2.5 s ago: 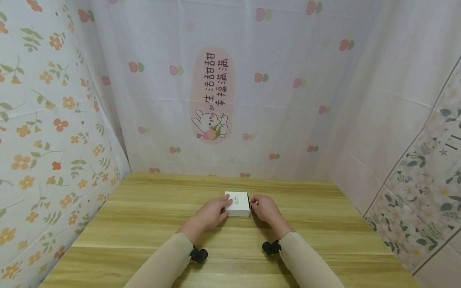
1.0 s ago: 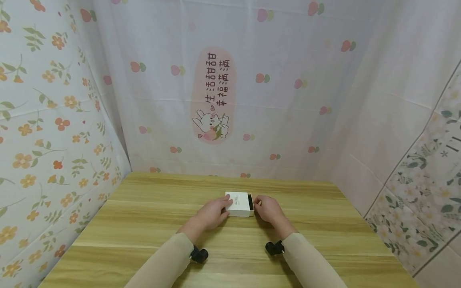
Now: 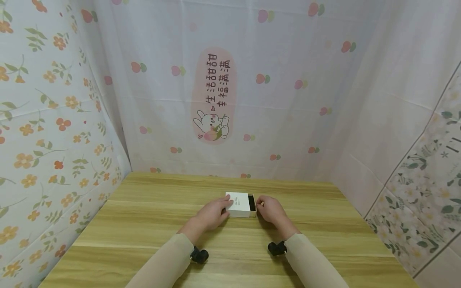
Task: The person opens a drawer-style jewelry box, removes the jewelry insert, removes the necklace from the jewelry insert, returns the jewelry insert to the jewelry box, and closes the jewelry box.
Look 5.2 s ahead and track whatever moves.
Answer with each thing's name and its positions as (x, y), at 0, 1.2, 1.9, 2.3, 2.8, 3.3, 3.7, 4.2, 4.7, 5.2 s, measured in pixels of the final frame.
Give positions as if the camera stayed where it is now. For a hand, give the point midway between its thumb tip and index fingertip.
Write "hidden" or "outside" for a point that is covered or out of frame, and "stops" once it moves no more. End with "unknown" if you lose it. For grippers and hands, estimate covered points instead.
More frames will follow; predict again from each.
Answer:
right hand: (260, 207) (262, 207) (265, 207) (266, 207) (266, 207) (267, 207) (267, 207) (269, 207) stops

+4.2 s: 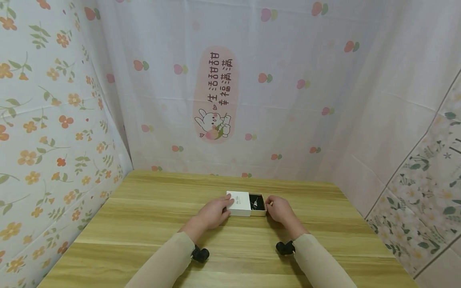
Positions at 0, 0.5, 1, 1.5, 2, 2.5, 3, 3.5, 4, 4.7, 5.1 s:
right hand: (270, 207) (271, 207) (272, 207) (274, 207) (274, 208) (272, 198) (268, 201) (268, 204) (271, 202) (270, 198) (269, 193)

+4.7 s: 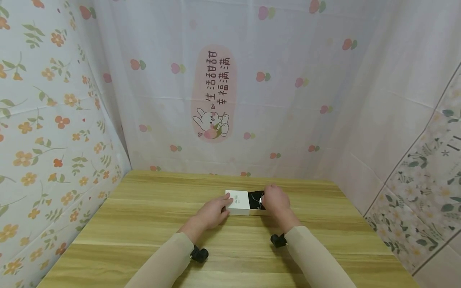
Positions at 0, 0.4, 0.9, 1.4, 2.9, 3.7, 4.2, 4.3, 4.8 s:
black square jewelry insert: (256, 200) (257, 200) (259, 200) (260, 198) (261, 177) (253, 172) (248, 172) stops
silver necklace: (259, 200) (259, 198) (257, 198) (259, 197) (261, 176) (254, 172) (250, 173) stops
right hand: (269, 197) (268, 192) (268, 197) (271, 196) (275, 177) (266, 171) (262, 172) stops

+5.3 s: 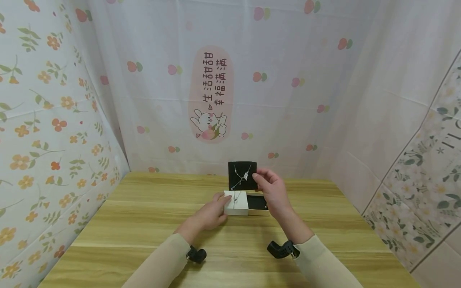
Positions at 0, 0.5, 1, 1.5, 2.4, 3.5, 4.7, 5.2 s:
silver necklace: (244, 176) (245, 175) (244, 175) (243, 177) (245, 179) (239, 170) (228, 151) (220, 143)
left hand: (231, 206) (226, 192) (227, 174) (238, 176) (249, 181) (243, 165) (228, 140) (219, 132)

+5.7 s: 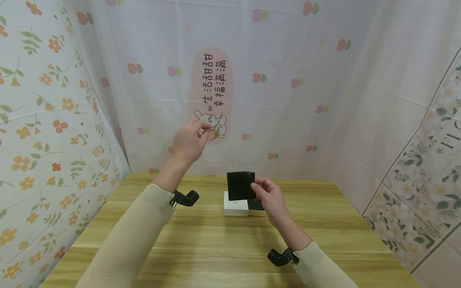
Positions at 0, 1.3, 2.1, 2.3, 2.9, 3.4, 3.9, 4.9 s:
silver necklace: (212, 142) (207, 151) (202, 161) (199, 162) (186, 173) (176, 191) (174, 204) (174, 207)
left hand: (212, 129) (209, 140) (205, 153) (202, 157) (185, 168) (174, 183) (173, 199) (172, 206)

